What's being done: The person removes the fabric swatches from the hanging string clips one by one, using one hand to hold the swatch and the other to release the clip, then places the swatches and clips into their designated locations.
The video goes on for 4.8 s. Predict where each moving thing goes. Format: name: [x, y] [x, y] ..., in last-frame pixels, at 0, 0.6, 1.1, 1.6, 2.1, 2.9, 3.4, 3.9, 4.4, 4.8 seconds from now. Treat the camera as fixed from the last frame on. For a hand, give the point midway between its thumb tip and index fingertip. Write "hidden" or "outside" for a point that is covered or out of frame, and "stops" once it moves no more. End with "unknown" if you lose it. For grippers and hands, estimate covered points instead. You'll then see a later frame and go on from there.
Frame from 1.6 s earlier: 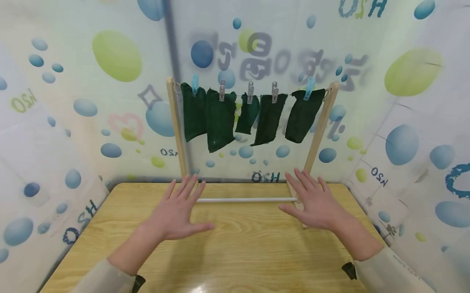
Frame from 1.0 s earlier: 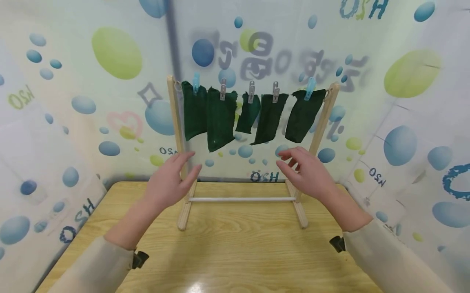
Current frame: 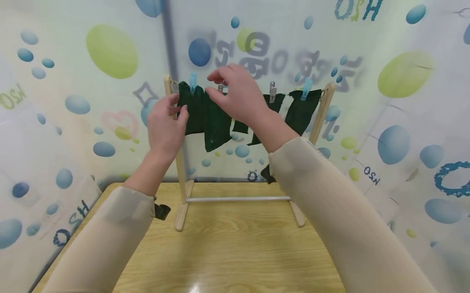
dark green fabric swatch: [193, 109] [194, 110] [193, 111] [193, 112] [191, 106] [189, 111] [181, 127] [175, 149] [175, 164] [167, 175]
light blue clothespin: [193, 82] [193, 82] [192, 84] [194, 85] [195, 85] [198, 82] [220, 95] [257, 132] [290, 161] [308, 175]
left hand: [179, 100] [185, 98] [181, 101] [181, 101] [180, 101] [175, 97] [172, 108] [173, 128] [171, 143] [163, 156]
right hand: [205, 86] [195, 81] [188, 78] [184, 85] [190, 82] [199, 77] [223, 93] [258, 132] [292, 162] [311, 177]

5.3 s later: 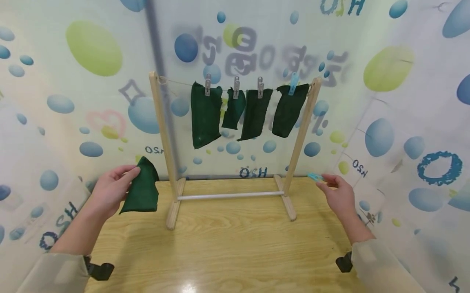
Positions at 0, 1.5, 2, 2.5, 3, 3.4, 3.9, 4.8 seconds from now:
dark green fabric swatch: [142, 188] [131, 209] [128, 214] [117, 220] [119, 219] [121, 219] [120, 218] [117, 216]
light blue clothespin: [316, 177] [304, 190] stops
left hand: [138, 168] [123, 194] [116, 201] [105, 205] [119, 205] [126, 211] [125, 211] [113, 220]
right hand: [316, 178] [303, 190] stops

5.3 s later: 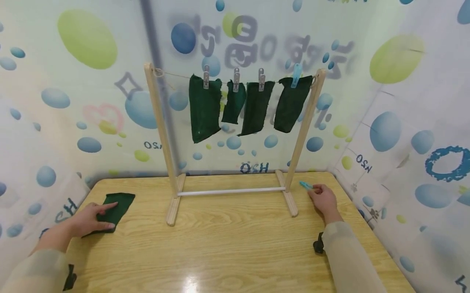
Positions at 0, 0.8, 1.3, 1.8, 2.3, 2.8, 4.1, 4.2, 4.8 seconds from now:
left hand: [112, 214] [113, 215] [111, 213] [105, 218] [105, 218] [113, 203] [176, 142] [179, 135] [191, 102]
right hand: [308, 189] [309, 189] [309, 190] [309, 190] [309, 189] [318, 183] [258, 125] [253, 120] [220, 87]

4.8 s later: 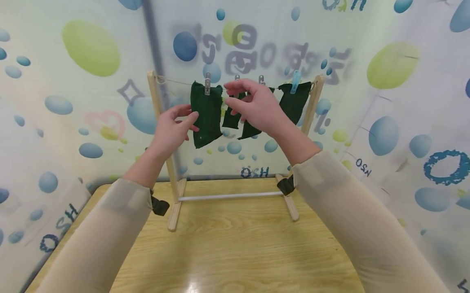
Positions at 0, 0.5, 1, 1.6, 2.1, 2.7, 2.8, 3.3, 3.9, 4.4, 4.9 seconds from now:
large dark green fabric swatch: [206, 115] [206, 115] [205, 118] [201, 119] [205, 117] [196, 132] [193, 138] [167, 164] [143, 199] [132, 220] [142, 218]
gray clothespin: [208, 84] [208, 84] [207, 83] [208, 89] [207, 85] [230, 99] [238, 107] [272, 148] [302, 178] [318, 191] [323, 197]
left hand: [192, 108] [195, 97] [193, 101] [192, 103] [193, 100] [189, 113] [185, 118] [160, 144] [134, 179] [130, 198] [137, 197]
right hand: [221, 93] [204, 77] [199, 77] [202, 86] [205, 81] [231, 97] [238, 106] [275, 147] [303, 177] [317, 189] [322, 195]

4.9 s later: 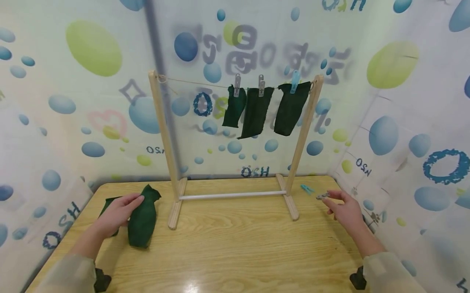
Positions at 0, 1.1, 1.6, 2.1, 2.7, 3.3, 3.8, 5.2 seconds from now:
left hand: [138, 196] [136, 198] [134, 207] [144, 214] stops
right hand: [322, 194] [328, 201] [328, 202] [326, 203] [327, 201] [321, 195] stops

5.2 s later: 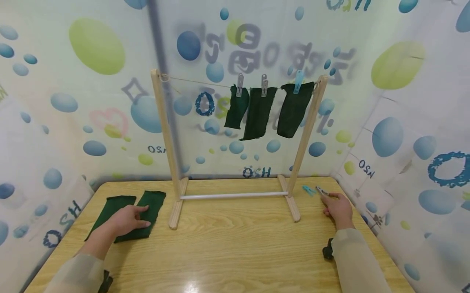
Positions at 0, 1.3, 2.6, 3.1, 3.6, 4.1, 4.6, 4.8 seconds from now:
left hand: [146, 214] [154, 201] [210, 154] [223, 115] [232, 100] stops
right hand: [322, 196] [320, 181] [271, 127] [255, 102] [236, 84] [233, 83] [234, 86] [234, 91]

